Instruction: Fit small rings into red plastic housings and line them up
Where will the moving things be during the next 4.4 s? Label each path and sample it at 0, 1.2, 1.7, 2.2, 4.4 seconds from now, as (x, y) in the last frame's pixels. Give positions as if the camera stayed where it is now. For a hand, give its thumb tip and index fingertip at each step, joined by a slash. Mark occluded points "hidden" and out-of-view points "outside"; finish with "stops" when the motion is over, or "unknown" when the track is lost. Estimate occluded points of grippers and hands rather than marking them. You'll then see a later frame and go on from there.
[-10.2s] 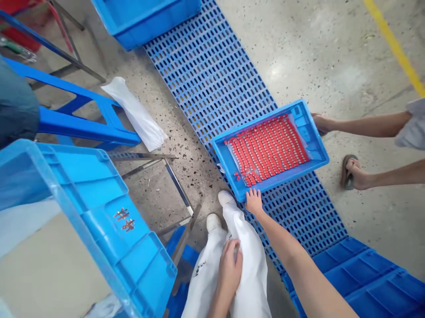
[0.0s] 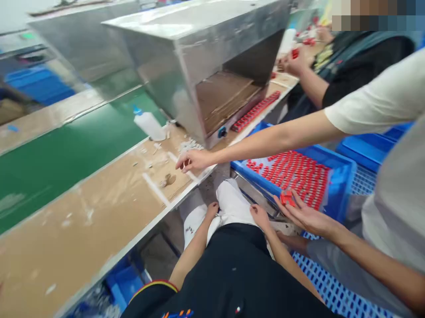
right hand: (291, 210)/(291, 197) (213, 196)/(206, 192) (202, 196)/(191, 196) (208, 190)/(205, 199) (208, 176)/(210, 177)

